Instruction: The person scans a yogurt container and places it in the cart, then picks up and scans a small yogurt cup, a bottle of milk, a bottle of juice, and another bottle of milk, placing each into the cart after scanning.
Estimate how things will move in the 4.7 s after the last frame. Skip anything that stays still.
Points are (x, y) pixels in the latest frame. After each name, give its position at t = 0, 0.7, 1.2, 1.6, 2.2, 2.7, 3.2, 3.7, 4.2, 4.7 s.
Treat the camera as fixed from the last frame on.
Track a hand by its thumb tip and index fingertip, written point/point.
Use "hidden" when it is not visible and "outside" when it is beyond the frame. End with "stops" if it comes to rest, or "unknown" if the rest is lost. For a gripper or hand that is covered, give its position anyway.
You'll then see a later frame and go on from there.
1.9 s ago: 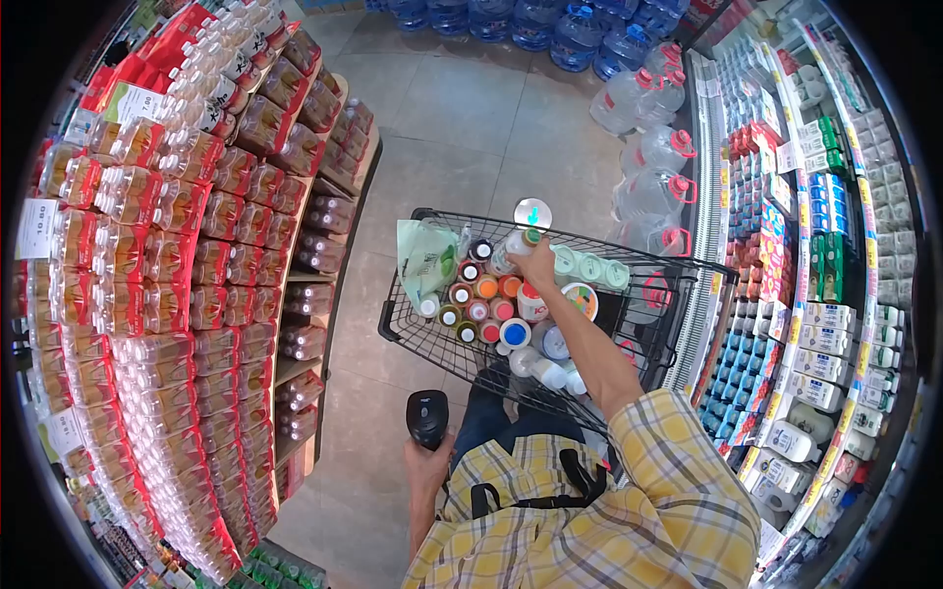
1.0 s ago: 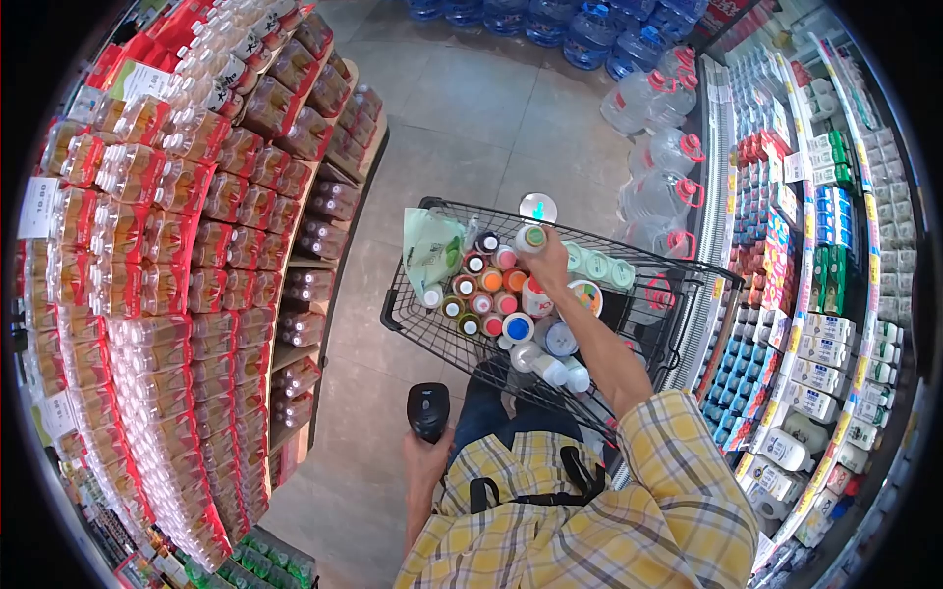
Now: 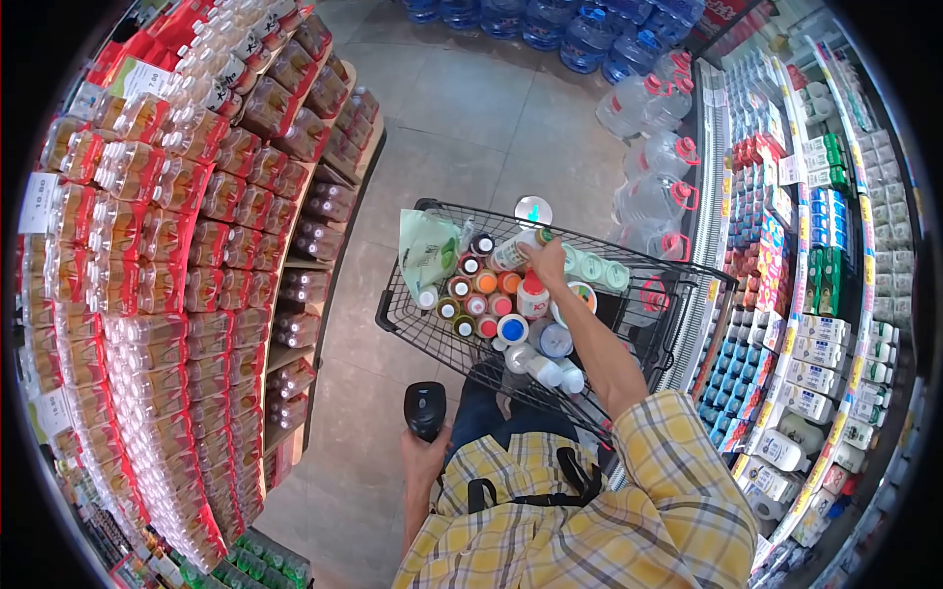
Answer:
black handheld barcode scanner: (424, 408) (425, 408) (426, 407) (446, 388) (608, 369) (649, 419) (647, 441) (644, 434) (627, 435) (626, 433)
left hand: (448, 424)/(444, 426) (450, 423)/(444, 424) (448, 424)/(445, 429) (470, 409)/(462, 408) (598, 398)/(596, 383) (642, 443)/(637, 434) (643, 461)/(638, 453) (643, 454)/(637, 443) (631, 453)/(622, 446) (632, 452)/(621, 442)
right hand: (519, 245)/(548, 241) (532, 240)/(551, 243) (536, 242)/(553, 247) (574, 267)/(589, 264) unknown

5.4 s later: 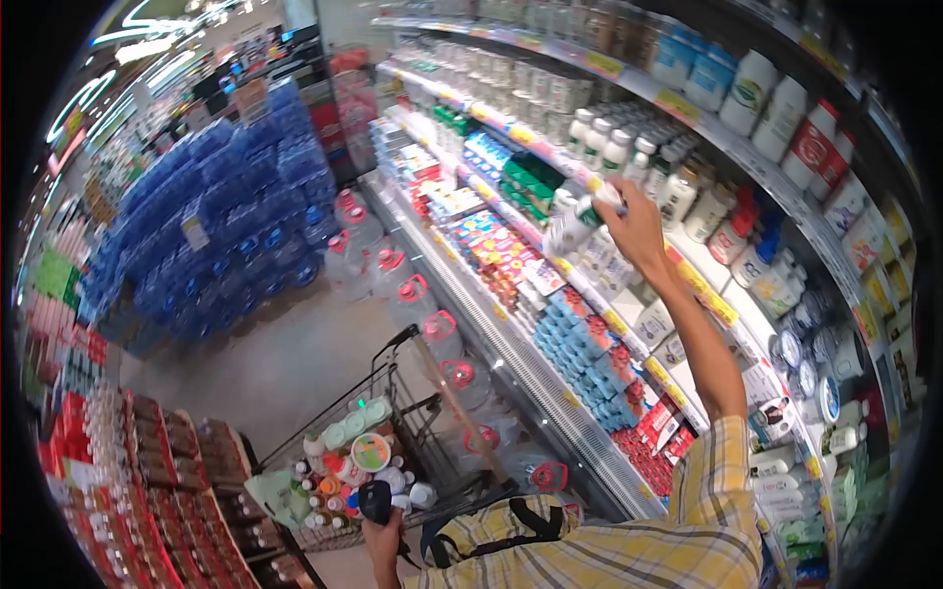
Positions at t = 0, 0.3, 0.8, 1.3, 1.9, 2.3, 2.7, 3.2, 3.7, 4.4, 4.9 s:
black handheld barcode scanner: (376, 502) (354, 498) (319, 509) (322, 518) (330, 533) (336, 527) (340, 515) (316, 527) (300, 557) (298, 576) outside
slim white bottle with dark green shoulder: (581, 221) (445, 397) (369, 493) (379, 501) (380, 499) (379, 481) (374, 475) (380, 469) (395, 432) (333, 470) (310, 473)
left hand: (399, 510)/(394, 510) (379, 508)/(368, 497) (352, 522)/(340, 508) (365, 532)/(341, 504) (362, 540)/(338, 513) (356, 539)/(352, 532) (358, 529)/(357, 529) (333, 534)/(336, 537) (317, 561)/(318, 559) (312, 577)/(318, 582) outside
right hand: (598, 203)/(610, 182) (468, 375)/(464, 348) (385, 484)/(373, 456) (389, 473)/(385, 480) (373, 488)/(370, 487) (379, 488)/(375, 463) (372, 493)/(372, 459) (374, 476)/(378, 453) (378, 441)/(386, 420) (323, 476)/(324, 456) (300, 480)/(293, 464)

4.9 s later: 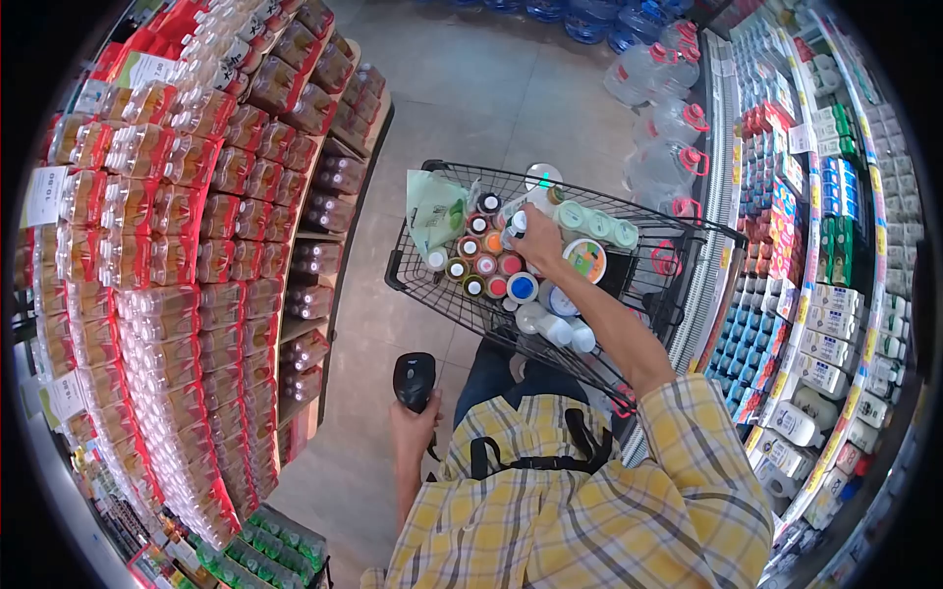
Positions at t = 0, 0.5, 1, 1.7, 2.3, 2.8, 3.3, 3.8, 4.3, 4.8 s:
black handheld barcode scanner: (414, 380) (411, 374) (414, 372) (420, 367) (571, 319) (655, 363) (658, 372) (628, 388) (593, 392) (610, 393)
left hand: (439, 395)/(434, 392) (435, 390)/(430, 387) (439, 387)/(434, 386) (445, 384)/(439, 384) (575, 350)/(566, 342) (650, 389)/(641, 381) (657, 396)/(648, 390) (632, 410)/(621, 403) (606, 413)/(584, 415) (618, 415)/(603, 412)
right hand: (511, 235)/(523, 213) (512, 232)/(528, 212) (518, 235)/(537, 213) (531, 240)/(549, 215) (687, 344)/(700, 331) (751, 420)/(761, 411) (804, 411)/(815, 393) (905, 355)/(907, 352) (906, 341)/(906, 341) (904, 344)/(907, 343)

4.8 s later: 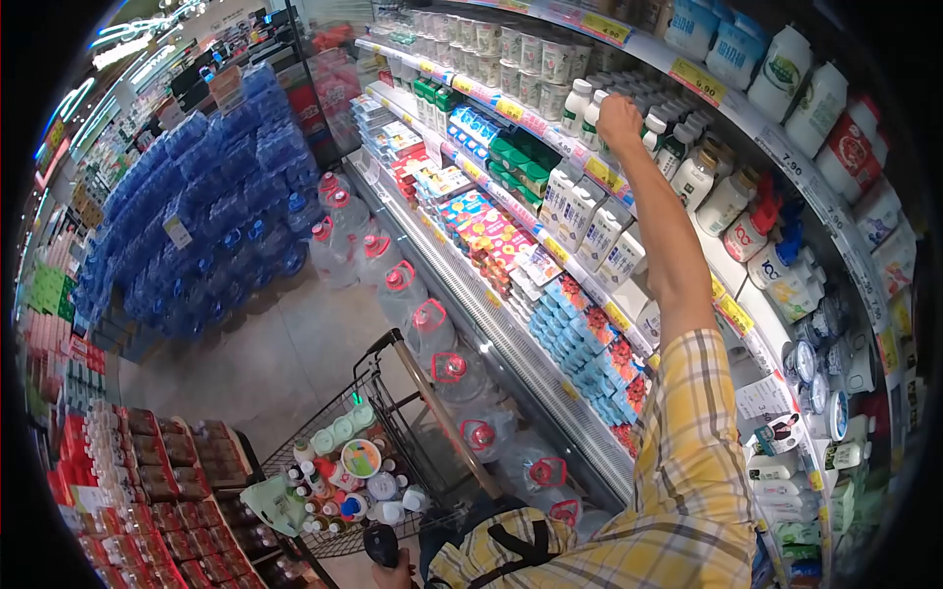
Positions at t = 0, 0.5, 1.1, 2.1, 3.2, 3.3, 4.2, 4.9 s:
black handheld barcode scanner: (380, 543) (366, 530) (325, 535) (344, 544) (311, 569) (315, 577) outside outside
round white milk bottle with green label: (614, 130) (515, 246) (372, 534) (366, 495) (323, 506) (317, 509) (307, 502) (310, 500)
left hand: (403, 551)/(399, 554) (390, 540)/(387, 543) (355, 548)/(347, 532) (358, 564)/(355, 557) (324, 578)/(322, 580) (328, 585)/(326, 587) outside outside
right hand: (608, 112)/(612, 103) (526, 241)/(542, 220) (400, 543)/(388, 523) (365, 484)/(371, 471) (325, 502)/(330, 480) (320, 507)/(324, 485) (315, 497)/(319, 482) (337, 492)/(333, 477)

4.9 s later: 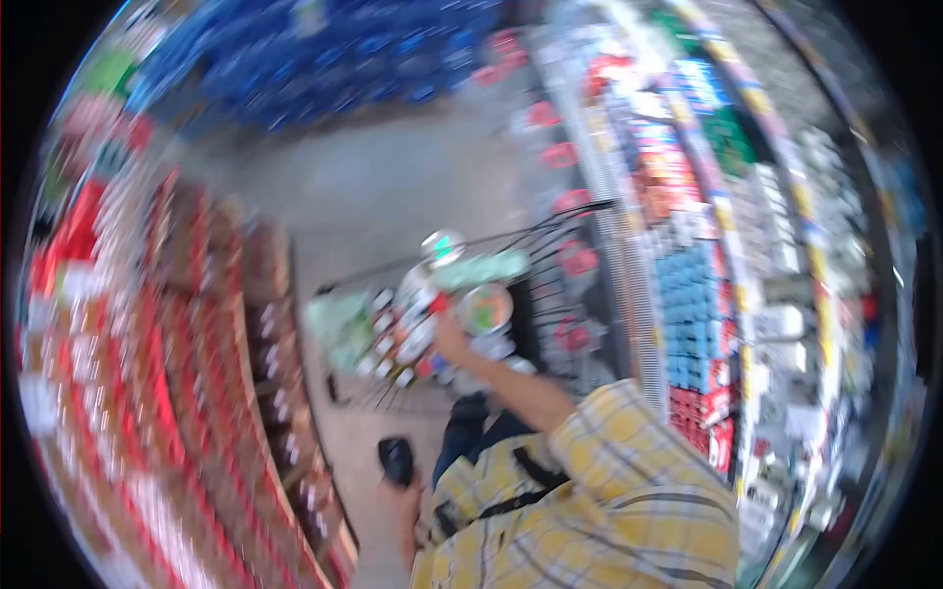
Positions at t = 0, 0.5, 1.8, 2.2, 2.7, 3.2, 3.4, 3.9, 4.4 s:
black handheld barcode scanner: (395, 459) (434, 390) (413, 396) (407, 394) (402, 390) (389, 385) (380, 379) (366, 361) (373, 348)
black wire shopping cart: (466, 320) (466, 320) (476, 321) (475, 322) (473, 319) (465, 316) (459, 313) (444, 293) (436, 276)
left hand: (417, 471)/(410, 474) (450, 411)/(442, 409) (426, 412)/(418, 411) (420, 409)/(415, 408) (417, 408)/(413, 402) (404, 403)/(399, 399) (395, 397)/(391, 391) (381, 378)/(378, 372) (391, 365)/(382, 354)
right hand: (436, 336)/(439, 317) (523, 359)/(528, 340) (547, 406)/(548, 407) (547, 404)/(548, 408) (542, 400)/(545, 404) (530, 401)/(531, 404) (523, 401)/(523, 403) (511, 379)/(510, 380) (506, 351)/(506, 351)

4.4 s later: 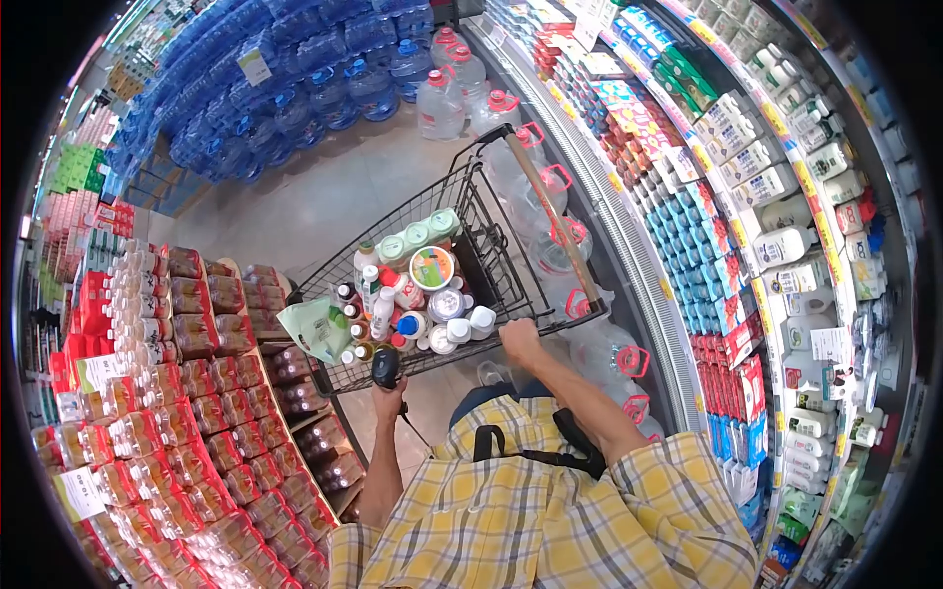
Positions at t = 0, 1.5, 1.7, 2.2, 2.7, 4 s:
black handheld barcode scanner: (385, 367) (393, 324) (385, 326) (372, 286) (365, 265) (357, 208)
black wire shopping cart: (432, 284) (406, 220) (410, 216) (403, 195) (401, 172) (400, 134)
left hand: (405, 379)/(395, 371) (409, 327)/(398, 327) (402, 333)/(388, 329) (391, 293)/(377, 288) (382, 271)/(373, 267) (368, 217)/(360, 215)
right hand: (510, 340)/(510, 340) (487, 241)/(491, 243) (479, 238)/(482, 239) (467, 222)/(470, 224) (463, 202)/(463, 205) (451, 163)/(454, 166)

